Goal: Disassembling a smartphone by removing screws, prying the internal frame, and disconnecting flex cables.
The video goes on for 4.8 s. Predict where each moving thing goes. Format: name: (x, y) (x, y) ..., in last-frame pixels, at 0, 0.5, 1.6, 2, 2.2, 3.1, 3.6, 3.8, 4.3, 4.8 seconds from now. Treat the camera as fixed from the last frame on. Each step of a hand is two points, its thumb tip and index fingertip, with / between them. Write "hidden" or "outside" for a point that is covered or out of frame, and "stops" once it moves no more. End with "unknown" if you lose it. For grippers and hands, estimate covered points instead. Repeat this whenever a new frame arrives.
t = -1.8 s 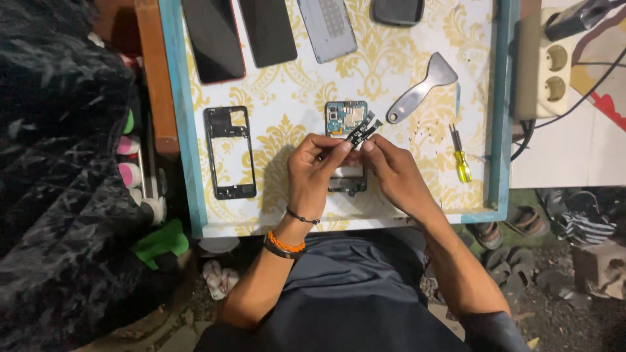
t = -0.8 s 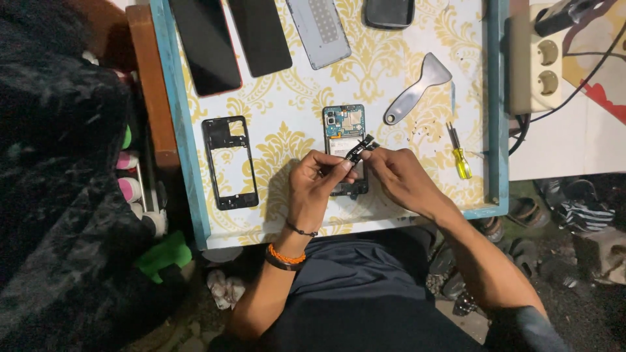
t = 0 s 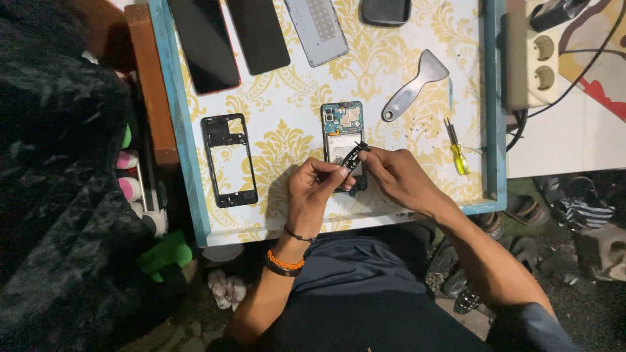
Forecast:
black flex ribbon cable: (352, 157) (353, 158) (358, 165) (362, 165) (361, 165) (357, 169) (362, 172) (365, 173) stops
left hand: (346, 169)/(340, 170) (344, 170)/(340, 171) (349, 179)/(343, 179) (352, 177)/(346, 177) (353, 177)/(347, 176) (349, 182)/(343, 182) (355, 183)/(350, 182) (356, 184)/(351, 183) stops
right hand: (365, 152)/(378, 181) (366, 158)/(376, 184) (368, 165)/(376, 191) (371, 170)/(376, 191) (367, 173)/(375, 192) (400, 154)/(383, 165) (374, 176)/(369, 162) (371, 175)/(369, 166) (374, 172)/(375, 173) (372, 181)/(372, 171)

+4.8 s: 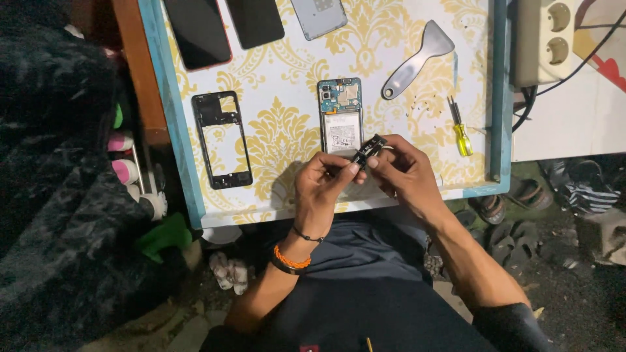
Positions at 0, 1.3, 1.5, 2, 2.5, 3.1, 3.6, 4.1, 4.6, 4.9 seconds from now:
right hand: (369, 160)/(369, 150) (374, 154)/(371, 157) (376, 158)/(375, 153) (394, 150)/(381, 157) (384, 148)/(382, 180) (381, 151)/(382, 182) (383, 154)/(382, 187) (382, 159)/(393, 190) (383, 152)/(388, 187) (381, 156)/(395, 190)

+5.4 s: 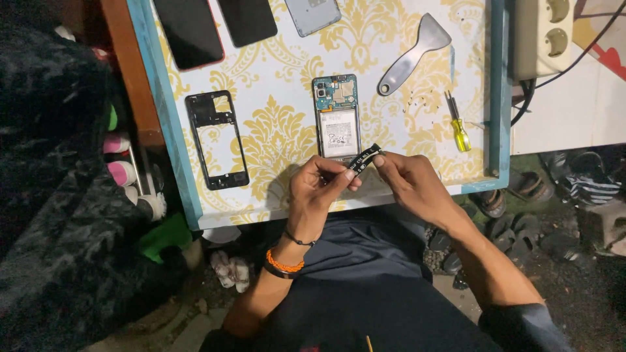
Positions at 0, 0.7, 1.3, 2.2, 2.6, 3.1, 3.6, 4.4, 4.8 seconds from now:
black flex ribbon cable: (361, 160) (363, 166) (362, 167) (367, 169) (359, 166) (374, 182) (370, 183) (372, 156) (377, 153)
red-handled small screwdriver: hidden (378, 151) (380, 152) (398, 146) (403, 147) (408, 156) (409, 157) (396, 153) (399, 156)
left hand: (353, 172)/(346, 171) (356, 176)/(348, 174) (356, 176)/(349, 174) (358, 177)/(355, 167) (353, 172)/(353, 161) (364, 188)/(363, 178) (360, 188)/(358, 177) (351, 173)/(351, 168) (356, 177)/(353, 174)
right hand: (379, 155)/(395, 189) (382, 152)/(388, 183) (379, 154)/(394, 187) (383, 155)/(378, 157) (390, 157)/(380, 148) (393, 169)/(386, 172) (414, 164)/(388, 167) (393, 167)/(377, 164) (370, 165)/(367, 194)

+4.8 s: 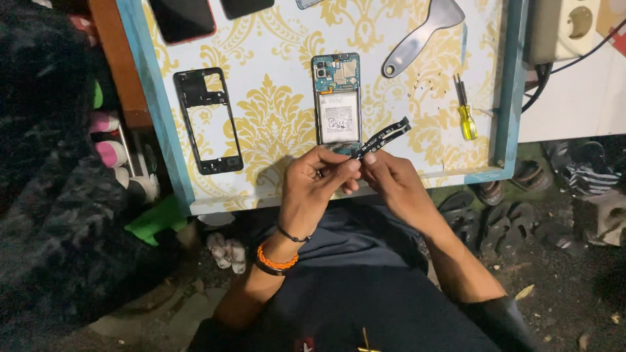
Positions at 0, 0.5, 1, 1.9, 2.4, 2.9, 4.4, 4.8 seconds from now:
black flex ribbon cable: (379, 140) (350, 130) (271, 115) (263, 116) stops
red-handled small screwdriver: (402, 144) (406, 148) (411, 129) (408, 128) (407, 126) (408, 128) (410, 132) (411, 132)
left hand: (355, 165)/(352, 162) (321, 151)/(325, 139) (239, 105)/(243, 90) (251, 87)/(252, 68) (234, 112)/(219, 81) (233, 108)/(217, 80) (336, 140)/(327, 104) (340, 129)/(331, 96)
right hand: (371, 154)/(367, 183) (410, 148)/(393, 154) (412, 126)/(411, 122) (407, 126)/(409, 128) (406, 126)/(408, 127) (403, 126)/(407, 126) (401, 128)/(410, 121) (411, 135)/(412, 124)

